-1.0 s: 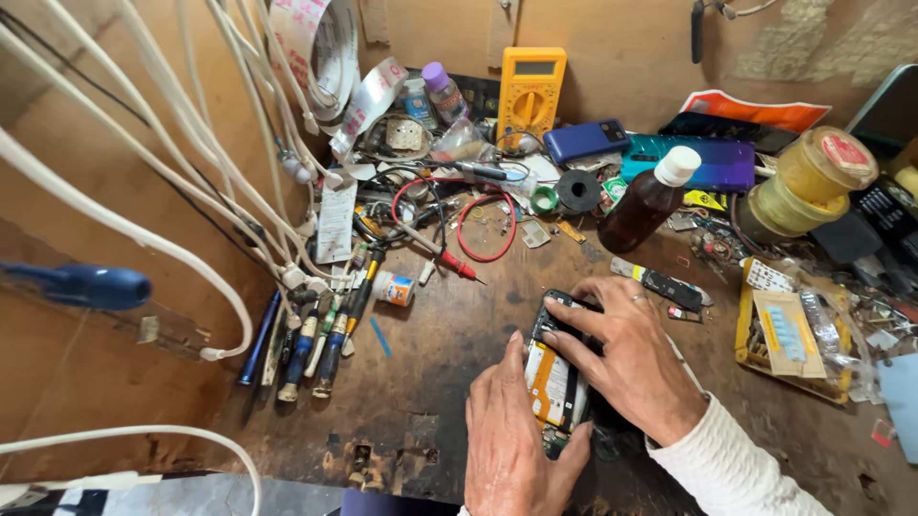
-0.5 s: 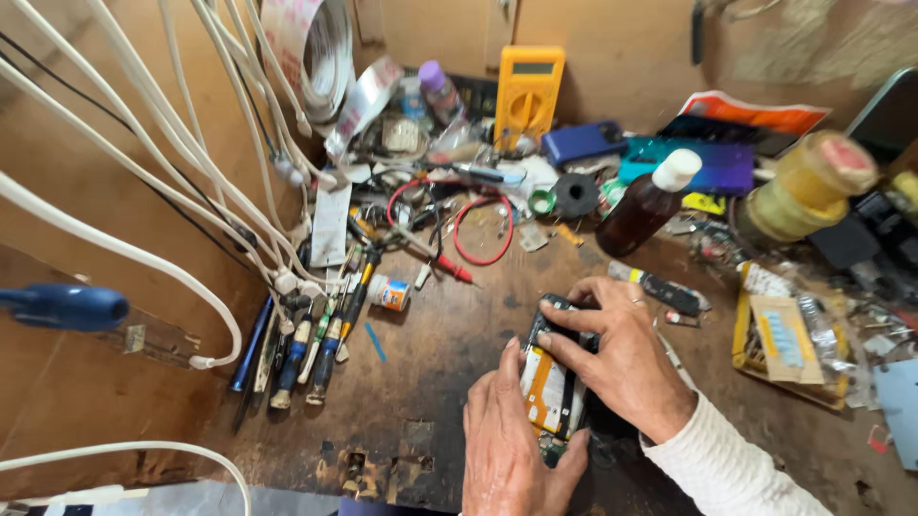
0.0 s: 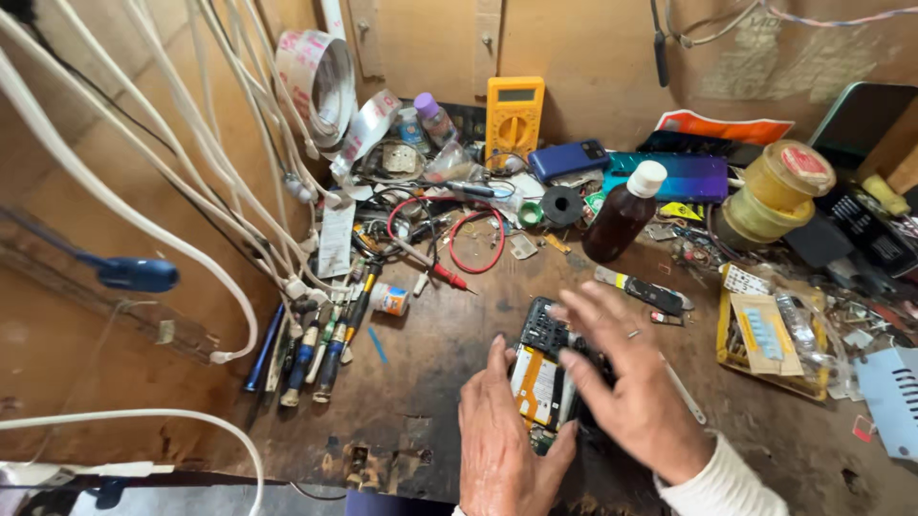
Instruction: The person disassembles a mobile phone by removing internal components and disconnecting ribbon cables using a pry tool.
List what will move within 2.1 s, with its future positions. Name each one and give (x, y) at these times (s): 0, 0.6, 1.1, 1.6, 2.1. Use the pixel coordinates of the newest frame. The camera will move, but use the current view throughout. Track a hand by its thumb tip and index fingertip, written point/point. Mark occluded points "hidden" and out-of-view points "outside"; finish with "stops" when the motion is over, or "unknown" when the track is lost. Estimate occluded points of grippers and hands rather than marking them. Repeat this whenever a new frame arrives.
right hand: (566, 357)/(571, 294) (544, 377)/(540, 324) (552, 351)/(552, 297) (535, 366)/(537, 301) (623, 334)/(625, 294)

